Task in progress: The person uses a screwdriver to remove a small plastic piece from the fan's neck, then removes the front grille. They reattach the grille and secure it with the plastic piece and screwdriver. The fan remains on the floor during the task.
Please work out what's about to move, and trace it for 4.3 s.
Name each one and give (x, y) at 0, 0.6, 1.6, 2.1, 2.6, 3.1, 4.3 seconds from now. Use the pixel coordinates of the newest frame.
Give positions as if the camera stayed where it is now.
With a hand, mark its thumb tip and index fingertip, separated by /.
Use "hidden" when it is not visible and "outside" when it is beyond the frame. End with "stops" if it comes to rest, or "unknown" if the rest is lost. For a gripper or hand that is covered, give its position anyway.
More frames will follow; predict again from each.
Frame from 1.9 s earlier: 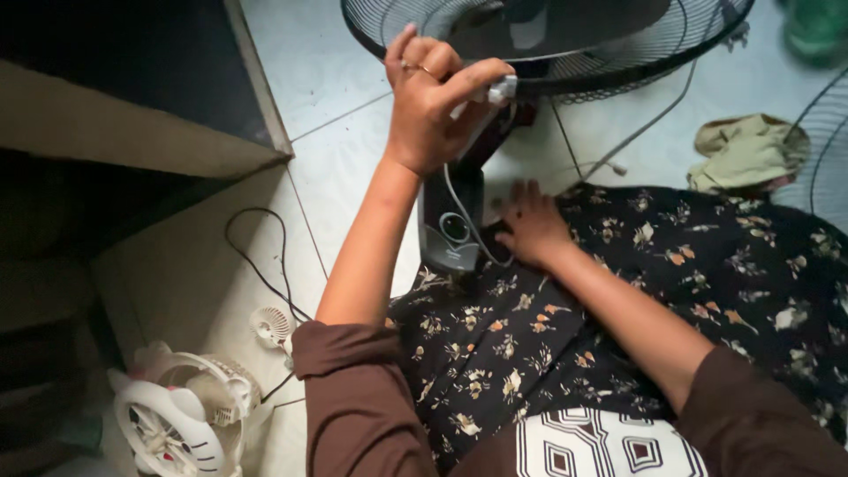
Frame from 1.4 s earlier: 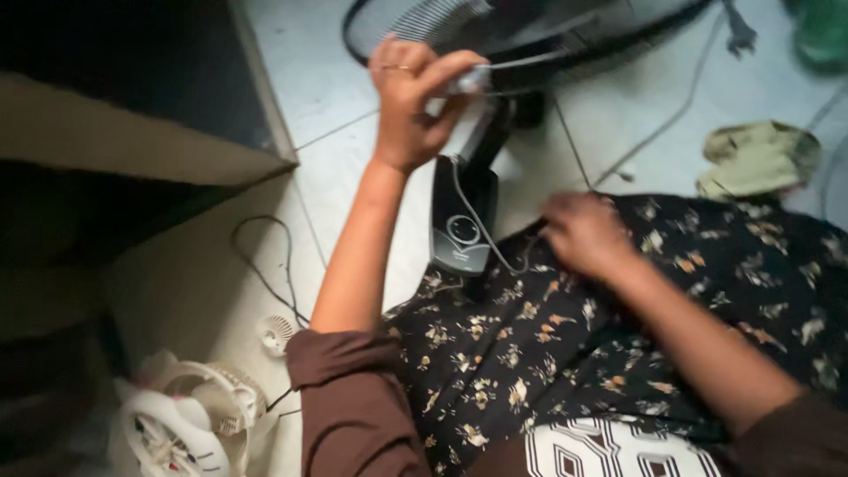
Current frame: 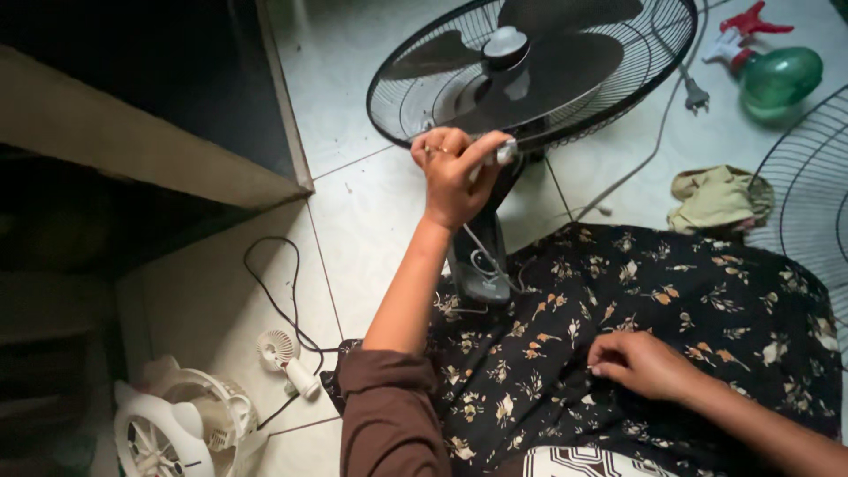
black electric fan: (527, 82) (519, 101) (510, 104) (507, 102) (503, 101) (505, 98) (515, 100)
left hand: (496, 159)/(506, 140) (510, 195)/(516, 174) (518, 196)/(526, 176) (519, 192)/(528, 174) (521, 194)/(530, 174) (523, 191)/(531, 170) (522, 191)/(537, 172)
right hand: (595, 368)/(595, 360) (545, 197)/(539, 188) (552, 197)/(548, 198) (548, 199)/(543, 194) (545, 202)/(542, 194) (549, 197)/(549, 188) (546, 212)/(555, 202)

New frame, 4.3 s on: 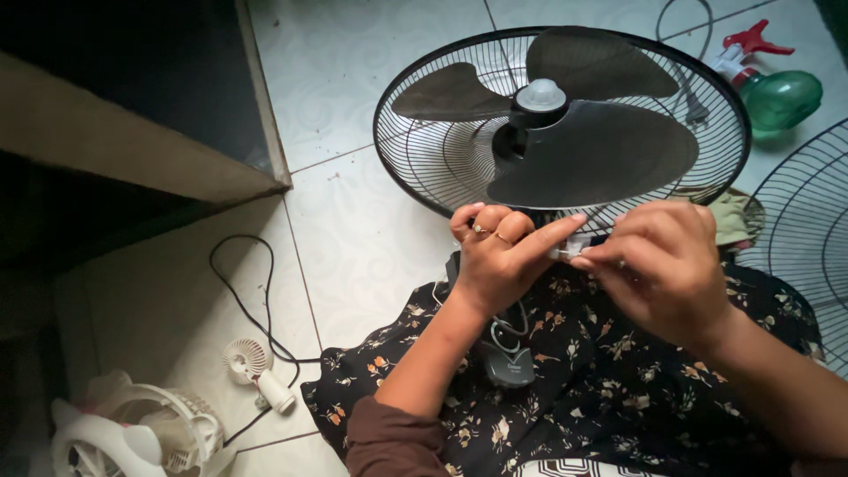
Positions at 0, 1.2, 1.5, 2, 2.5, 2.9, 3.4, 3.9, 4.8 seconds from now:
black electric fan: (556, 135) (568, 139) (567, 135) (564, 134) (562, 139) (557, 141) (558, 144) (558, 138) (587, 153)
left hand: (555, 234)/(578, 219) (530, 241)/(554, 224) (541, 239)/(556, 231) (525, 235)/(544, 223) (538, 236)/(547, 217) (562, 248)/(531, 212) (557, 247)/(536, 211) (555, 238)/(563, 215) (537, 217)/(540, 199)
right hand: (584, 262)/(597, 254) (555, 262)/(574, 238) (555, 269)/(572, 240) (582, 246)/(581, 227) (563, 245)/(577, 234) (560, 251)/(576, 236) (563, 252)/(576, 235) (616, 225)/(629, 207) (728, 352)/(745, 341)

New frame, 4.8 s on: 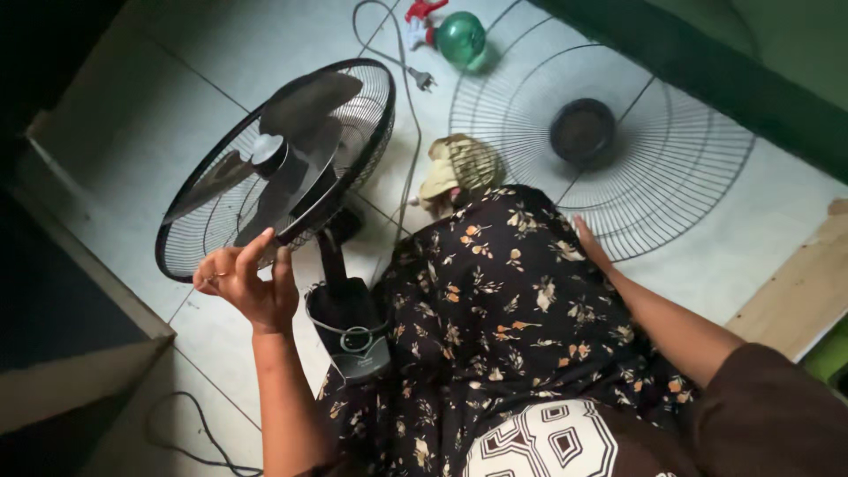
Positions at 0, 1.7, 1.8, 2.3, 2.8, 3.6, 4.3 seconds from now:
black electric fan: (285, 179) (242, 199) (236, 195) (214, 199) (215, 199) (221, 195) (225, 193)
orange screwdriver: hidden hidden (401, 180) (338, 227) (357, 225) stops
left hand: (291, 248)/(274, 236) (280, 259)/(261, 245) (280, 260)/(251, 245) (278, 266)/(218, 256) (282, 267)/(228, 256) (285, 266)/(233, 258) (287, 268)/(236, 259)

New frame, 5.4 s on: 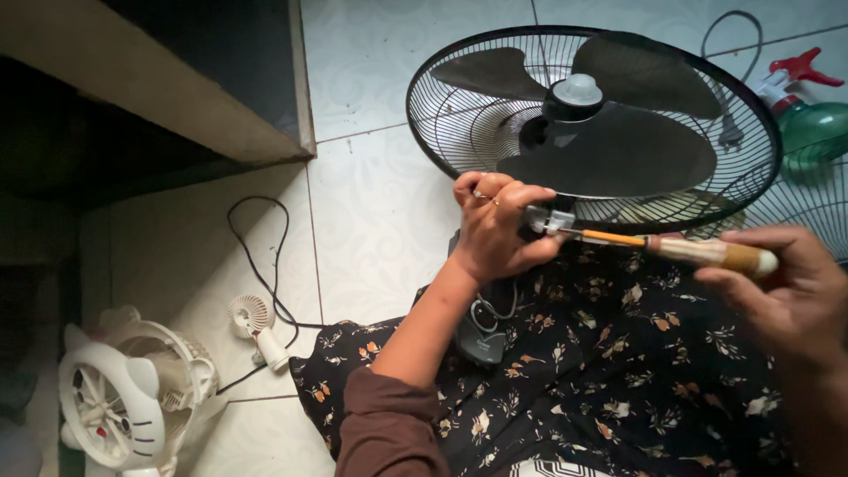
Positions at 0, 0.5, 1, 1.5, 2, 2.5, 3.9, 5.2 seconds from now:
orange screwdriver: (657, 245) (651, 244) (662, 246) (667, 254) (699, 265) (684, 262) (717, 293) (698, 297)
left hand: (564, 233)/(546, 194) (566, 234)/(545, 186) (570, 231)/(545, 176) (576, 239)/(551, 183) (585, 241)/(561, 188) (589, 243)/(563, 192) (596, 244)/(574, 190) (595, 260)/(597, 227)
right hand: (711, 272)/(731, 243) (687, 280)/(739, 241) (747, 263)/(769, 245) (769, 254)/(757, 256) (745, 281)/(768, 263) (757, 272)/(753, 261) (810, 300)/(782, 292) (777, 304)/(761, 297)

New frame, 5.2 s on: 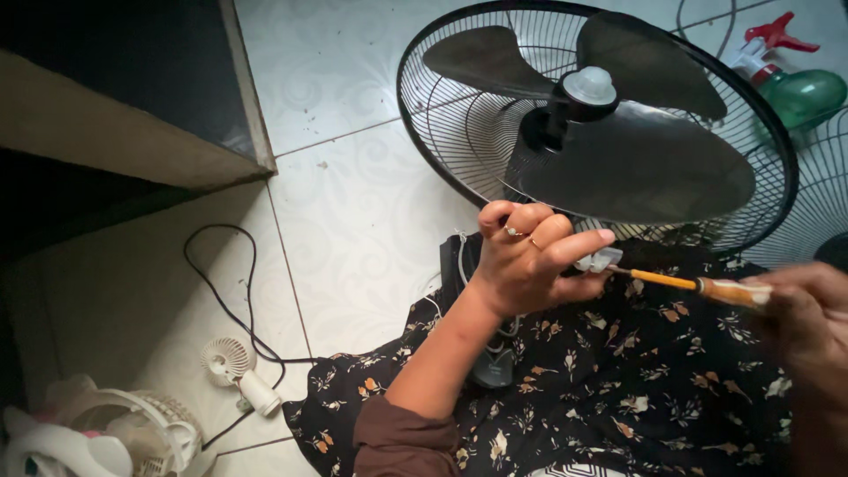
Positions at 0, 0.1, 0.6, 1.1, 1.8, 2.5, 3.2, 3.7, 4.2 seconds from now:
orange screwdriver: (702, 286) (698, 283) (703, 274) (672, 282) (667, 285) (674, 287) (682, 272) (671, 278) (669, 276)
left hand: (606, 266)/(608, 235) (605, 265)/(609, 236) (598, 264)/(595, 227) (581, 248)/(573, 217) (606, 273)/(600, 242) (603, 270)/(600, 237) (607, 268)/(601, 245) (597, 268)/(590, 232) (598, 270)/(592, 237)
right hand: (783, 286)/(764, 279) (794, 277)/(761, 275) (782, 298)/(793, 278) (740, 318)/(744, 292) (747, 272)/(720, 300) (787, 313)/(770, 302) (744, 295)/(758, 278) (762, 301)/(741, 292) (758, 282)/(771, 273)

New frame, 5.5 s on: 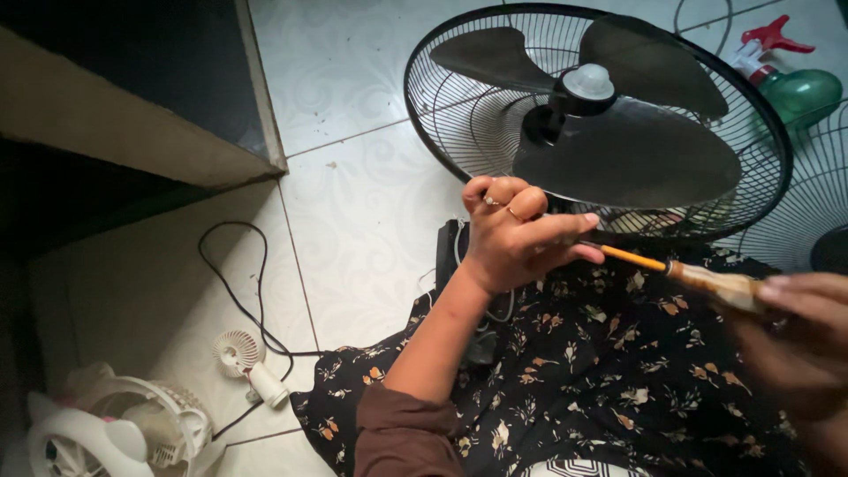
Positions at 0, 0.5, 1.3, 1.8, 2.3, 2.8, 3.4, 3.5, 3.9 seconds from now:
orange screwdriver: (673, 269) (661, 272) (671, 264) (693, 253) (689, 269) (654, 268) (671, 262) (674, 263) (667, 272)
left hand: (602, 255)/(592, 221) (606, 262)/(586, 194) (598, 248)/(564, 181) (596, 248)/(578, 193) (589, 239)/(569, 185) (591, 240)/(583, 203) (590, 243)/(567, 203) (589, 246)/(564, 201) (585, 251)/(562, 202)
right hand: (726, 296)/(761, 279) (742, 253)/(713, 286) (730, 307)/(755, 275) (792, 266)/(794, 251) (770, 306)/(768, 289) (722, 257)/(694, 277) (719, 294)/(762, 255) (716, 296)/(763, 262) (702, 312)/(734, 278)

